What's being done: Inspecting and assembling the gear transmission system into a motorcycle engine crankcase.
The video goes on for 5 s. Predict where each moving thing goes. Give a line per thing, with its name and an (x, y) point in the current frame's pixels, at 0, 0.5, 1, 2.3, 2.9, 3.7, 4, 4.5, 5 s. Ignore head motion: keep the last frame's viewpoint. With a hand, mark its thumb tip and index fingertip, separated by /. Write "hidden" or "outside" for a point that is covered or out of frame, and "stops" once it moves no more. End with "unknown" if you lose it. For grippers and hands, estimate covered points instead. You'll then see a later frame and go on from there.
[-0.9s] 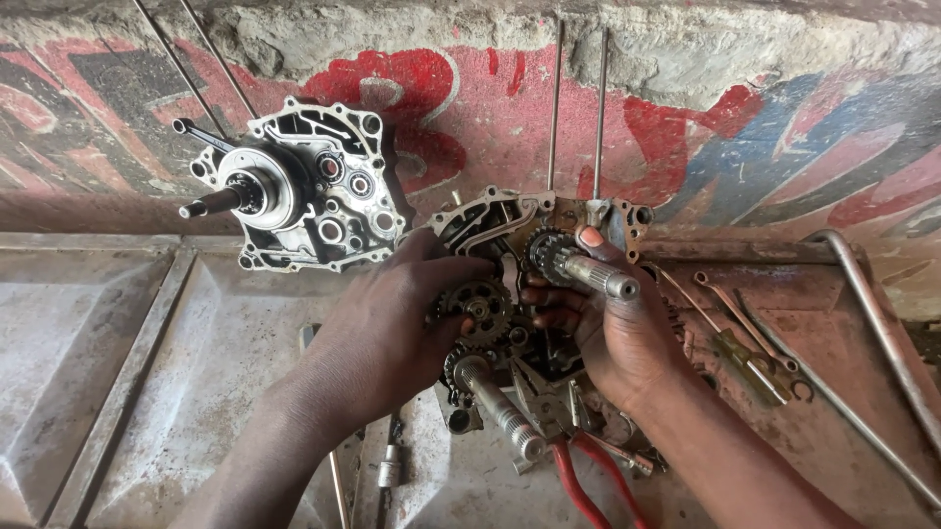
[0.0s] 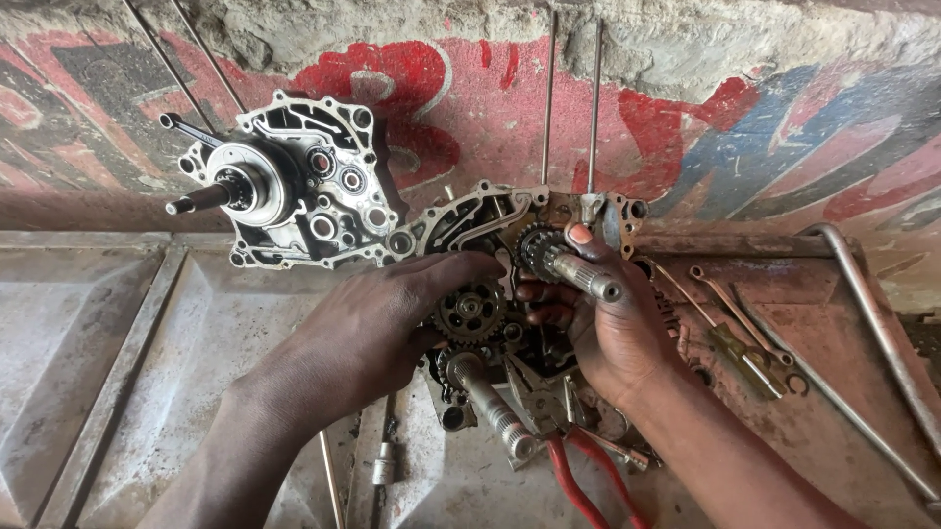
splined transmission shaft with gears: (568, 266) (569, 267) (567, 268) (566, 266) (571, 266) (503, 240) (506, 253) (508, 253) (535, 256)
left hand: (443, 322)/(500, 271) (445, 334)/(487, 271) (490, 353)/(495, 258) (438, 309)/(465, 291) (450, 301)/(471, 286) (494, 283)/(507, 249) (481, 287)/(526, 218) (475, 292)/(528, 221) (500, 269)/(532, 218)
right hand: (577, 236)/(552, 242) (578, 236)/(550, 240) (577, 237)/(553, 242) (578, 239)/(559, 239) (578, 236)/(551, 247) (545, 242)/(522, 255) (535, 231)/(528, 258) (528, 262)/(541, 273) (522, 270)/(519, 276)

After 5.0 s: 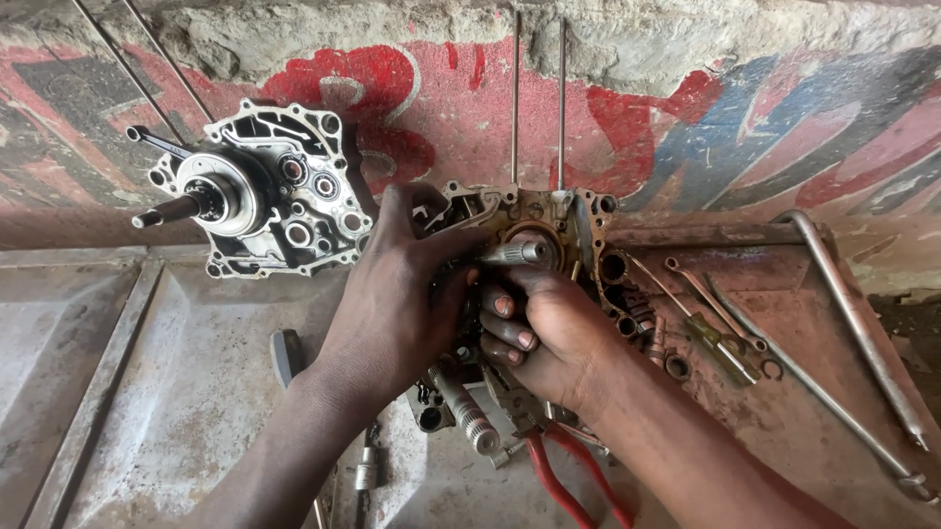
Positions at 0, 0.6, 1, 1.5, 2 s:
splined transmission shaft with gears: (503, 257) (506, 259) (502, 260) (505, 258) (516, 288)
large steel gear with holes: hidden hidden (439, 308) (439, 308) (437, 330)
dark oily crankcase half: (500, 312) (500, 312) (500, 312) (500, 312) (477, 303)
left hand: (466, 272)/(496, 220) (460, 280)/(482, 235) (308, 236)/(325, 236) (403, 214)/(440, 230) (388, 225)/(418, 215)
right hand: (494, 272)/(490, 278) (479, 266)/(466, 227) (477, 273)/(471, 245) (477, 277)/(467, 245) (494, 314)/(484, 266)

